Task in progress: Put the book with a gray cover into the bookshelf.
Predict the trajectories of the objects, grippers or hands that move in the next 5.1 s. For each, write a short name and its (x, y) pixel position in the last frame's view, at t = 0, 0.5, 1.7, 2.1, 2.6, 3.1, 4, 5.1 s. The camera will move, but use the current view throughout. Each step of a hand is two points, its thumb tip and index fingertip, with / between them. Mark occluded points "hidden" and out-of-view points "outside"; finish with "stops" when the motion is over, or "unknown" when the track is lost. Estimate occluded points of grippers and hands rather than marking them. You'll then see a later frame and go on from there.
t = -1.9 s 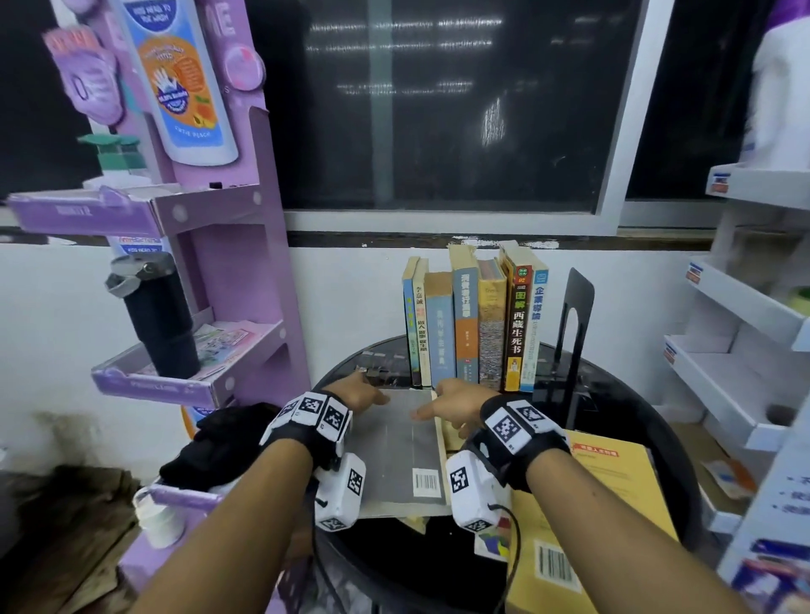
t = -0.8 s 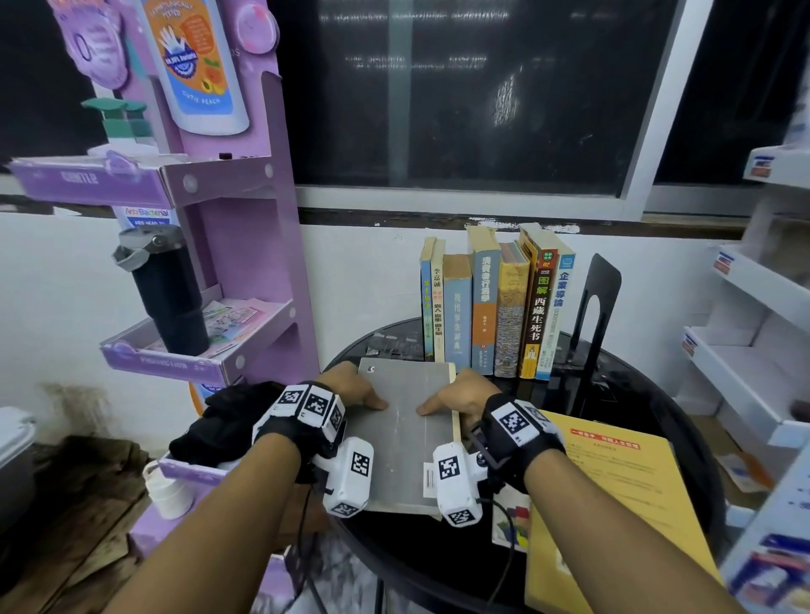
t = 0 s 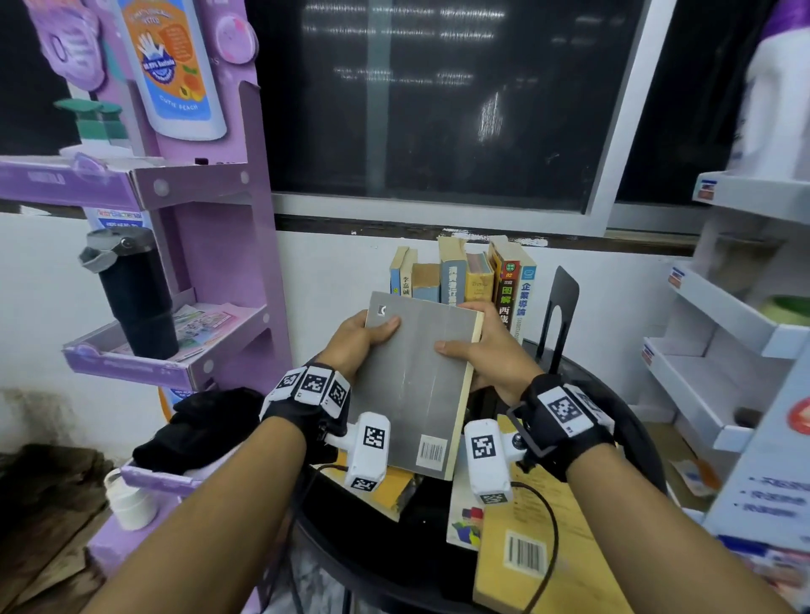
gray-covered book: (415, 384) (500, 381) (590, 326) (569, 314) (547, 310) (544, 308) (538, 304) (540, 299)
left hand: (398, 323)/(401, 320) (479, 316)/(485, 313) (544, 267)/(534, 248) (527, 277)/(528, 256) stops
right hand: (434, 344)/(457, 310) (514, 348)/(507, 301) (590, 291)/(586, 263) (565, 289)/(567, 264) (536, 287)/(541, 263) (534, 324)/(535, 267) (523, 314)/(523, 267) (524, 322)/(529, 263)

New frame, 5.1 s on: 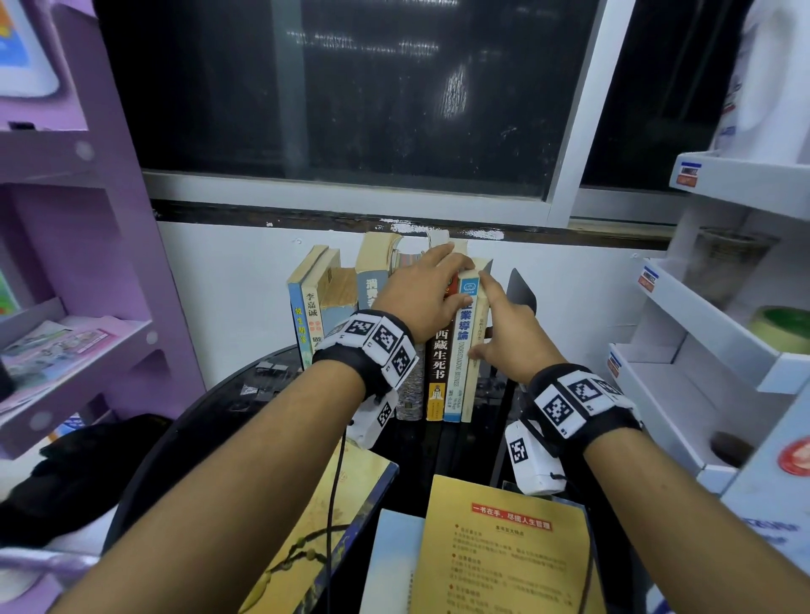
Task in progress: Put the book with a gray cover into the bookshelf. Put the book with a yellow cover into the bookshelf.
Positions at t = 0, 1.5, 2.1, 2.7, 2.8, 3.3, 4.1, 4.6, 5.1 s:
gray-covered book: (473, 352) (508, 365) stops
large yellow book with red banner: (504, 555) (496, 591) (498, 587) (498, 578) (496, 577) (501, 510) (488, 452) (484, 473) (526, 439)
left hand: (468, 295)/(469, 262) (486, 547)/(446, 471) (485, 578)/(443, 493) (479, 585)/(455, 469) (471, 584)/(453, 464) (460, 526)/(426, 387) (462, 382)/(449, 359) (473, 364)/(473, 351) (492, 301)/(481, 275)
right hand: (469, 348)/(475, 270) (534, 586)/(559, 498) outside/(554, 597) outside/(554, 570) outside/(558, 569) (543, 544)/(610, 426) (559, 467)/(640, 404) (538, 463)/(545, 359) (591, 375)/(598, 298)

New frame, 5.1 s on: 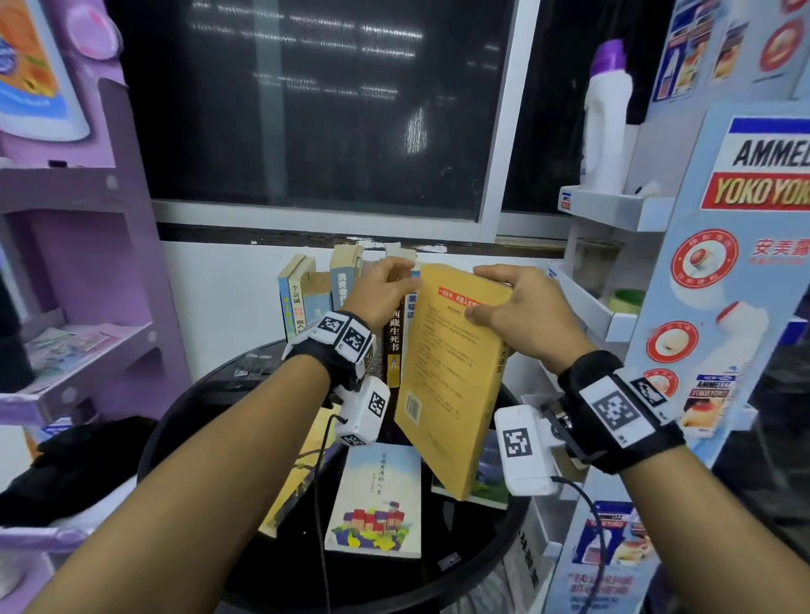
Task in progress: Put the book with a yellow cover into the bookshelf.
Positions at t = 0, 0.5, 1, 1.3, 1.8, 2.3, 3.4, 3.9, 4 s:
large yellow book with red banner: (452, 376) (472, 340) (459, 315) (450, 308) (437, 300) (430, 305) stops
left hand: (419, 277)/(414, 263) (443, 265)/(425, 241) (440, 274)/(418, 247) (431, 276)/(417, 258) (429, 279)/(415, 263) (426, 283)/(417, 261) (418, 289)/(417, 258) stops
right hand: (467, 305)/(473, 266) (480, 283)/(490, 247) (468, 275)/(478, 246) (455, 275)/(466, 246) (441, 269)/(450, 244) (423, 272)/(427, 249) (420, 311)/(425, 251) (420, 308)/(431, 253) (419, 306)/(429, 257)

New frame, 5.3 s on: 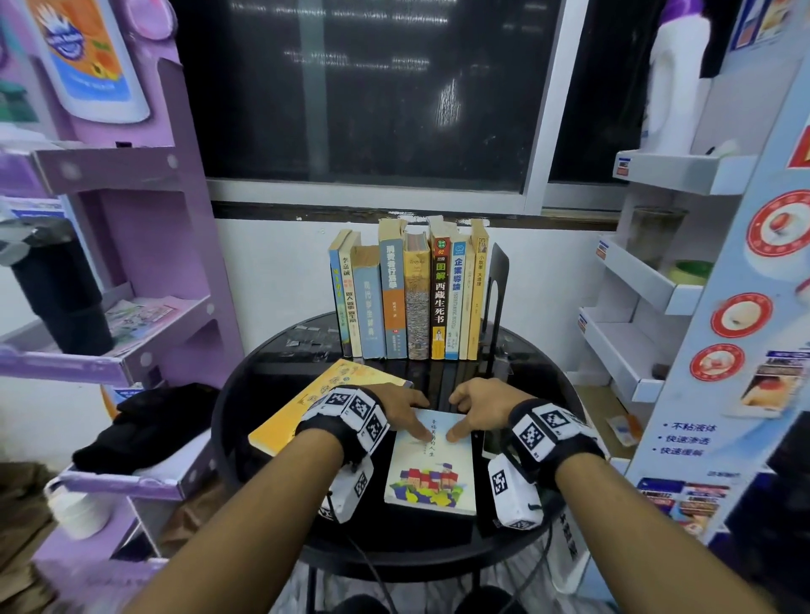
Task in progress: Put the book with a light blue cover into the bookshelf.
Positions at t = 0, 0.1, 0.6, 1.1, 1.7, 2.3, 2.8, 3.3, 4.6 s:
light blue book with colorful houses: (432, 462) (431, 463) (430, 461) (440, 425) (492, 349) (525, 317) (499, 301) (489, 296) (483, 289)
left hand: (429, 434)/(423, 402) (424, 447)/(422, 406) (421, 450)/(425, 404) (434, 398)/(431, 368) (481, 321)/(475, 302) (492, 245)/(486, 220) (483, 258)/(479, 235) stops
right hand: (444, 438)/(452, 401) (444, 448)/(451, 409) (446, 453)/(448, 406) (450, 399)/(457, 366) (503, 331)/(500, 320) (532, 309)/(529, 301) (494, 306)/(495, 292) (478, 308)/(478, 287) (480, 319)/(479, 281)

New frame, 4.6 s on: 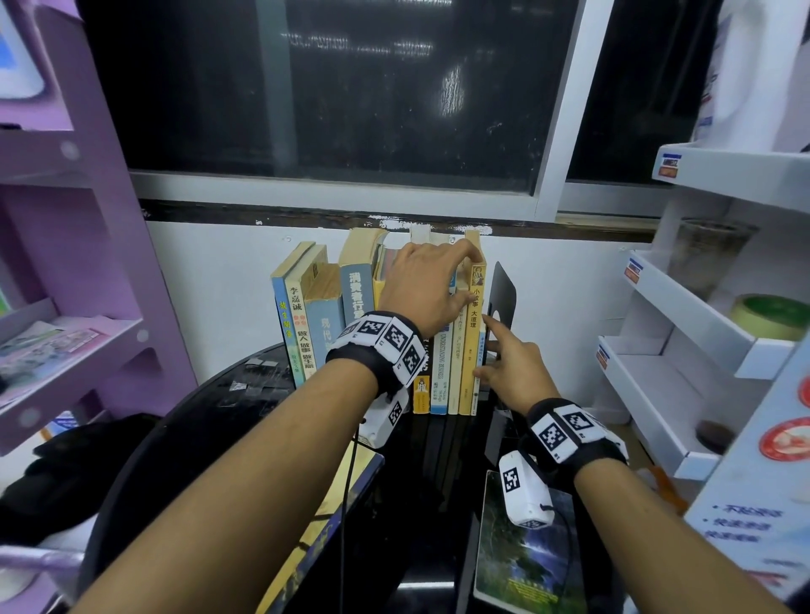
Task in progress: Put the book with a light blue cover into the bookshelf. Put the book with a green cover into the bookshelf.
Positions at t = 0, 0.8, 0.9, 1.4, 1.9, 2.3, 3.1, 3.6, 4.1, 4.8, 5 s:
green book with waterfall cover: (528, 549) (528, 549) (528, 549) (536, 567) (535, 562) (537, 559) (529, 452) (529, 413) (505, 382) (489, 371) (487, 371)
left hand: (478, 291)/(474, 259) (479, 341)/(489, 299) (482, 364)/(490, 321) (515, 500)/(502, 433) (516, 540)/(505, 468) (519, 529)/(511, 460) (515, 410)/(497, 370) (495, 298)/(491, 256) (492, 295)/(490, 246) (480, 298)/(479, 253) (479, 298)/(478, 253)
right hand: (477, 367)/(476, 316) (510, 417)/(517, 381) (518, 436)/(524, 400) (526, 529)/(535, 461) (529, 552)/(539, 480) (535, 558)/(541, 477) (547, 420)/(545, 401) (535, 385)/(533, 365) (505, 369)/(505, 346) (481, 363)/(485, 327) (481, 365)/(484, 328)

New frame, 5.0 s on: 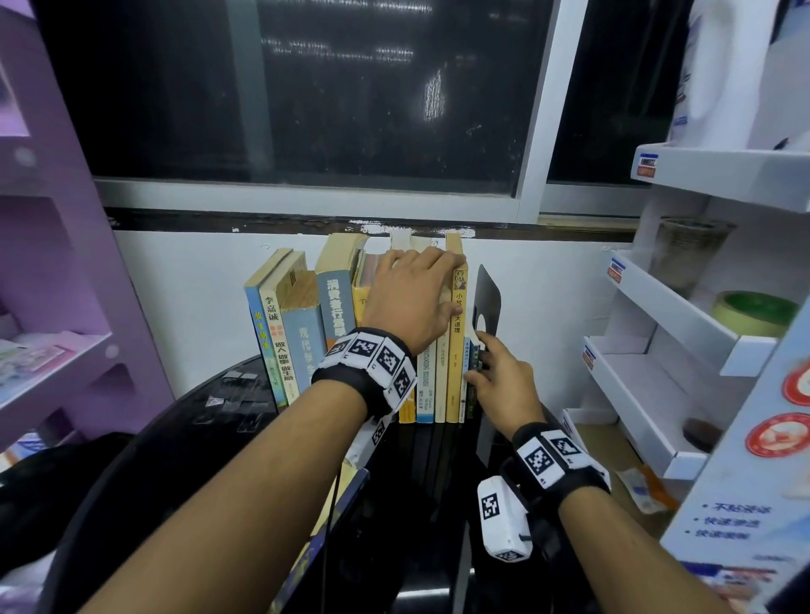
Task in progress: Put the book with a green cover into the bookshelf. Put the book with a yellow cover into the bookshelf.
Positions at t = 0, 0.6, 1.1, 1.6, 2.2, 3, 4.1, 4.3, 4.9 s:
green book with waterfall cover: (473, 377) (471, 380) (471, 381) (476, 380) (465, 394) (465, 394) (465, 394) (465, 394) hidden
yellow book with gold medallion: (332, 504) (332, 504) (332, 504) (332, 504) (276, 561) (259, 555) (248, 543) (263, 541) (352, 488)
left hand: (463, 302)/(460, 256) (462, 302)/(460, 257) (463, 303)/(462, 256) (432, 321)/(444, 273) (320, 450)/(303, 402) (275, 510)/(246, 449) (276, 441)/(271, 410) (283, 442)/(286, 396) (372, 383)/(364, 340)
right hand: (467, 371)/(469, 332) (470, 380)/(470, 337) (468, 383)/(469, 341) (477, 393)/(475, 360) (363, 488)/(392, 446) (291, 547)/(348, 489) (318, 476)/(342, 408) (334, 461)/(337, 402) (388, 429)/(389, 345)

